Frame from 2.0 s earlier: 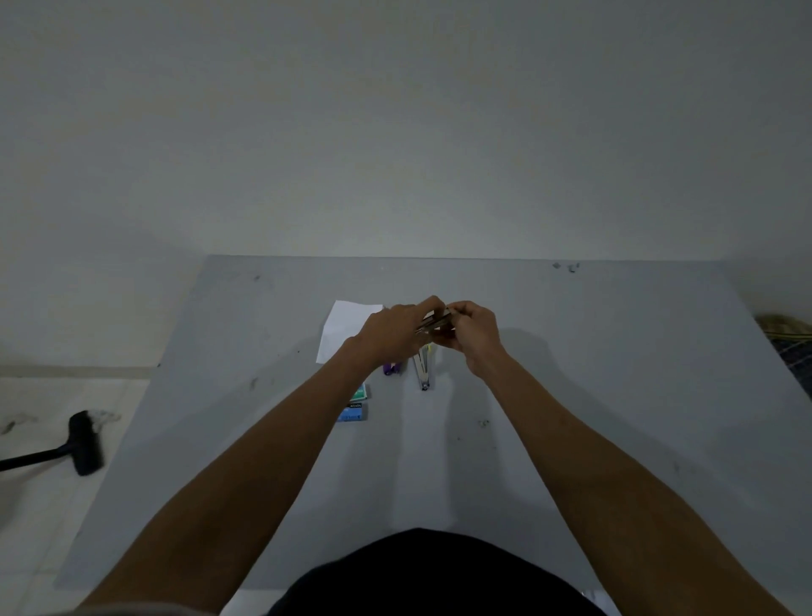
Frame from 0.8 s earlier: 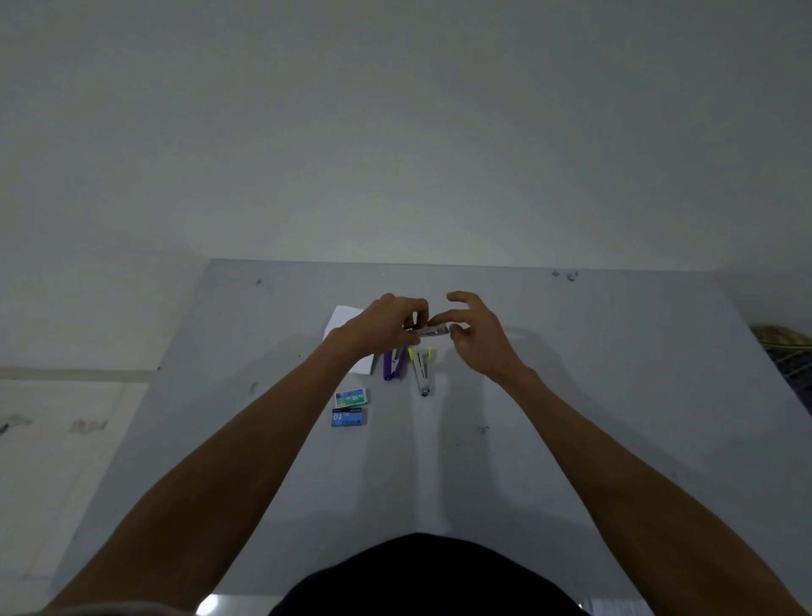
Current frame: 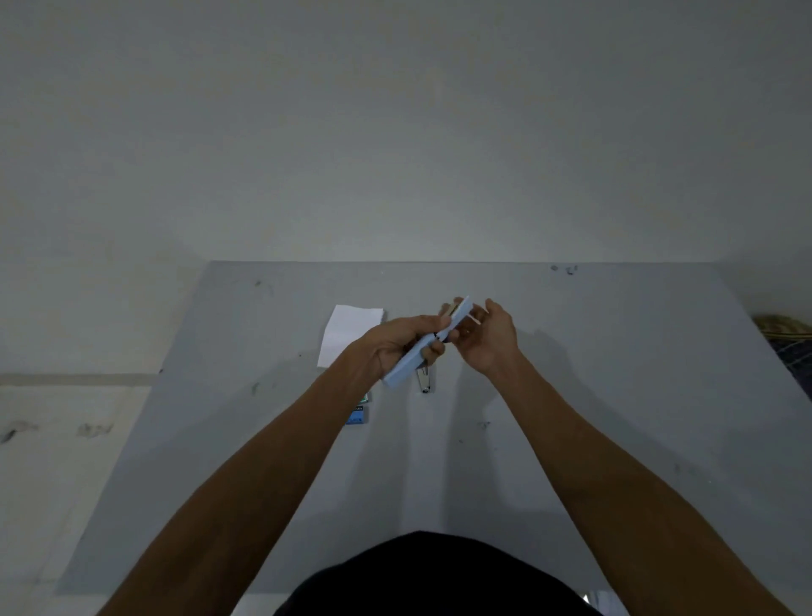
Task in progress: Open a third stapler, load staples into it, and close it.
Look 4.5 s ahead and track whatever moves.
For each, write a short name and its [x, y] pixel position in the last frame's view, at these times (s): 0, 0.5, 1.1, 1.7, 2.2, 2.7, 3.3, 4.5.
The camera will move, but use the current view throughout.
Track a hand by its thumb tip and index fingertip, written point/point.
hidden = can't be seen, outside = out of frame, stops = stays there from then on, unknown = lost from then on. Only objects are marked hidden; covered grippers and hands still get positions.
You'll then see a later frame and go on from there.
light blue stapler: [430, 340] [427, 358] [425, 389] [421, 401] [429, 406] [420, 425] [413, 429] [413, 429]
blue staple box: [357, 415] [357, 415] [357, 415] [357, 415] [357, 415] [357, 415] [351, 420] [402, 355]
left hand: [449, 324]/[451, 335] [452, 346]/[444, 345] [436, 397]/[434, 384] [429, 407]/[432, 389] [419, 424]/[416, 403] [400, 433]/[397, 427] [343, 429]/[350, 401] [402, 358]/[382, 346]
right hand: [482, 302]/[456, 306] [465, 342]/[454, 337] [501, 415]/[504, 416] [483, 392]/[486, 411] [450, 389]/[451, 392] [445, 413]/[450, 405] [468, 391]/[458, 394] [417, 362]/[417, 354]

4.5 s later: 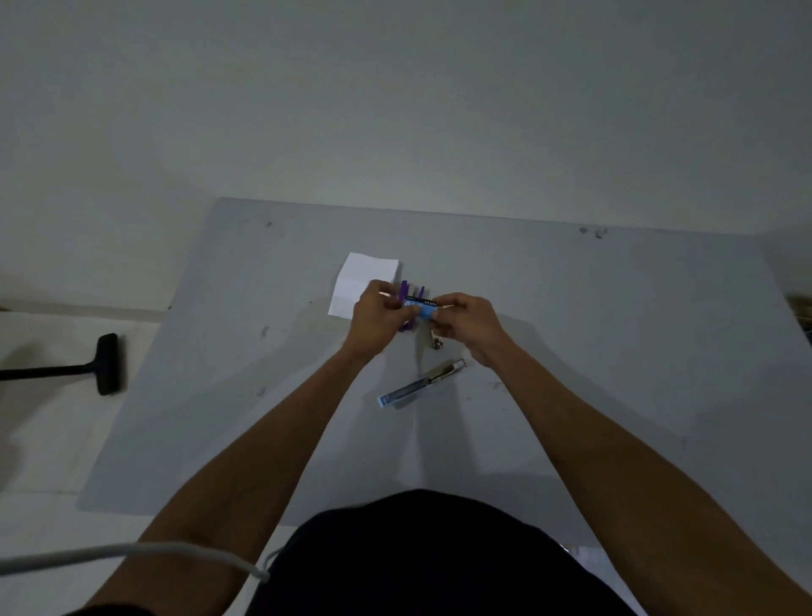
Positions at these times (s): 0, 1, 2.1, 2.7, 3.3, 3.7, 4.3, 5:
light blue stapler: [422, 382] [422, 382] [422, 382] [422, 382] [422, 382] [422, 382] [440, 371] [438, 317]
blue staple box: [421, 307] [420, 289] [424, 281] [414, 291] [363, 365] stops
strip of staples: hidden hidden [456, 291] [442, 312] [428, 332] [447, 337] [495, 347] [465, 304]
left hand: [418, 311]/[398, 297] [412, 294]/[411, 297] [416, 286]/[415, 289] [409, 291]/[395, 290] [363, 366]/[349, 365] [352, 357]/[339, 358] [431, 372]/[430, 367] [424, 333]/[448, 304]
right hand: [433, 317]/[434, 308] [452, 295]/[450, 290] [462, 294]/[459, 289] [432, 295]/[432, 294] [432, 330]/[426, 324] [438, 330]/[438, 325] [483, 339]/[487, 331] [465, 309]/[467, 301]

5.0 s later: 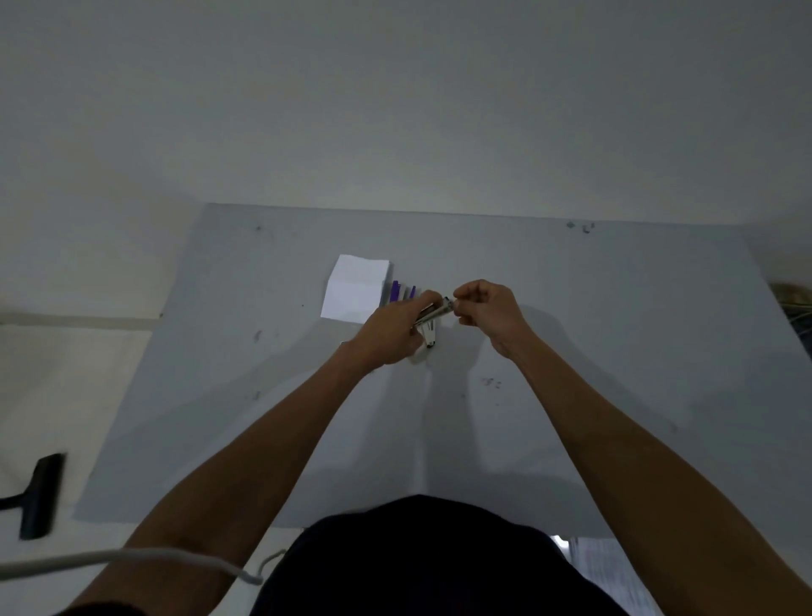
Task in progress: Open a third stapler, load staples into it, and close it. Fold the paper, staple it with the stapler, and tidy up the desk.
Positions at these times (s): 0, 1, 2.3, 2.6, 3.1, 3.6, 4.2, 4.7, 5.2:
light blue stapler: [428, 315] [424, 305] [425, 304] [426, 305] [428, 305] [433, 295] [429, 298] [410, 290] [426, 262]
white paper: [355, 288] [355, 288] [355, 288] [355, 288] [355, 288] [355, 288] [355, 288] [359, 286] [363, 272]
left hand: [415, 332]/[437, 302] [413, 322]/[425, 304] [419, 320]/[430, 303] [419, 320]/[430, 302] [419, 320]/[431, 291] [434, 290]/[424, 277] [424, 312]/[409, 301] [341, 275]/[328, 284] [347, 258]/[342, 263]
right hand: [454, 306]/[456, 298] [452, 294]/[454, 264] [455, 297]/[448, 253] [458, 295]/[452, 282] [454, 298]/[449, 301] [457, 295]/[451, 295] [431, 284]/[428, 293] [394, 261]/[396, 274] [424, 271]/[410, 257]

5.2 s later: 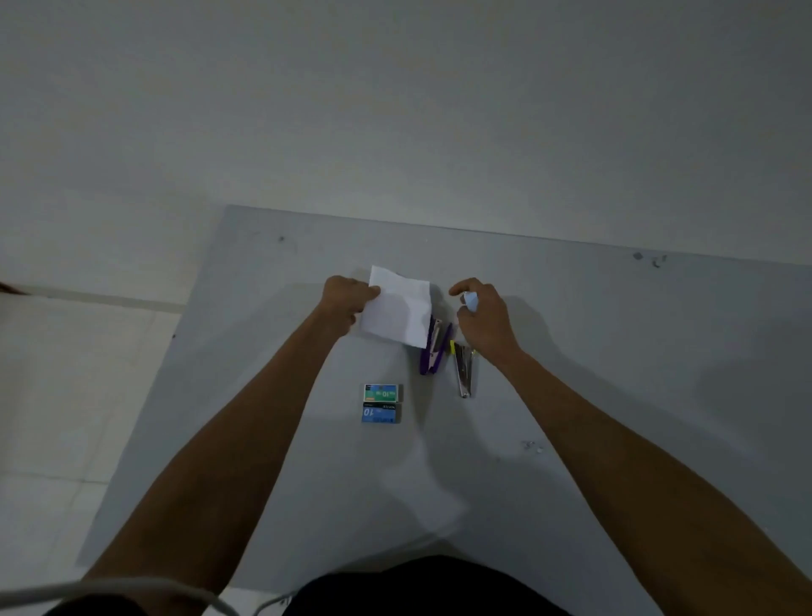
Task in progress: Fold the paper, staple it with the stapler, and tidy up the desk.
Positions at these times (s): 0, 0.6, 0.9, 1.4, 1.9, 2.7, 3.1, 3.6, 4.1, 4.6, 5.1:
light blue stapler: [469, 302] [518, 304] [534, 323] [557, 341] [564, 346] [562, 361] [561, 357] [559, 367] [568, 357] [526, 358] [519, 345]
white paper: [397, 307] [457, 284] [476, 295] [509, 342] [509, 355] [520, 344] [513, 354] [500, 344] [523, 328] [497, 301] [498, 299]
left hand: [380, 292]/[373, 296] [404, 262]/[420, 256] [433, 278]/[437, 266] [446, 291]/[448, 288] [469, 314]/[453, 321] [481, 309]/[475, 293] [499, 295]/[487, 306] [486, 287]/[477, 300] [490, 308]/[484, 308] [465, 302]/[457, 294] [467, 300]/[457, 293]
right hand: [468, 314]/[452, 296] [480, 278]/[479, 285] [495, 290]/[489, 278] [529, 305]/[525, 309] [540, 314]/[520, 310] [531, 297]/[535, 312] [520, 299]/[529, 315] [514, 309]/[513, 314] [539, 290]/[533, 296] [522, 311]/[496, 328] [516, 305]/[490, 318]

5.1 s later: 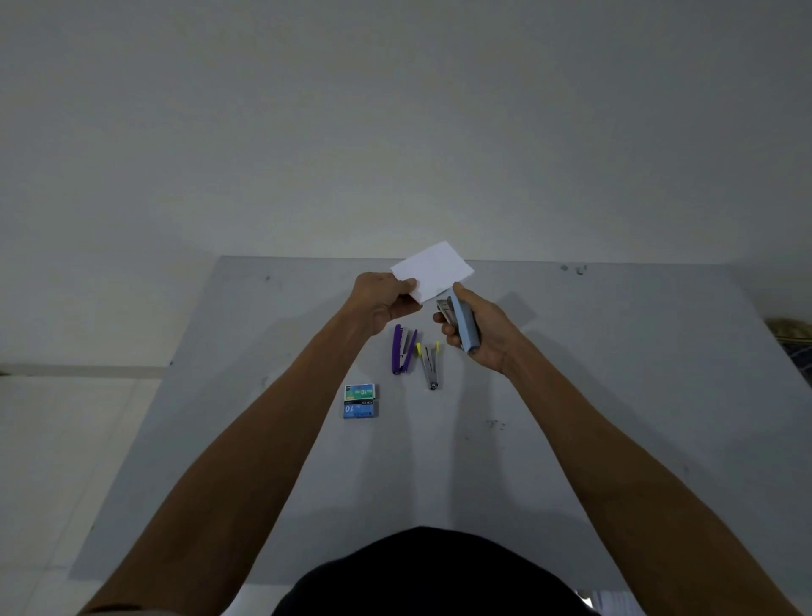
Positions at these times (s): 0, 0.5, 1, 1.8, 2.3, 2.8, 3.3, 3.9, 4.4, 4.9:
light blue stapler: [462, 320] [457, 325] [456, 324] [456, 319] [452, 327] [452, 334] [467, 343] [459, 354] stops
white paper: [433, 272] [444, 279] [444, 280] [443, 279] [446, 284] [446, 288] [406, 306] [369, 330] [373, 343] [372, 344]
left hand: [416, 286]/[410, 287] [425, 291]/[420, 292] [425, 291]/[420, 293] [424, 291]/[417, 290] [425, 294]/[417, 292] [422, 291]/[417, 290] [385, 316]/[382, 315] [359, 349]/[353, 348] [365, 361]/[353, 364] [366, 361]/[348, 370]
right hand: [453, 286]/[438, 304] [442, 293]/[434, 313] [442, 292]/[434, 311] [453, 284]/[435, 307] [444, 296]/[435, 312] [446, 303]/[440, 317] [460, 331]/[464, 342] [445, 347]/[470, 355] stops

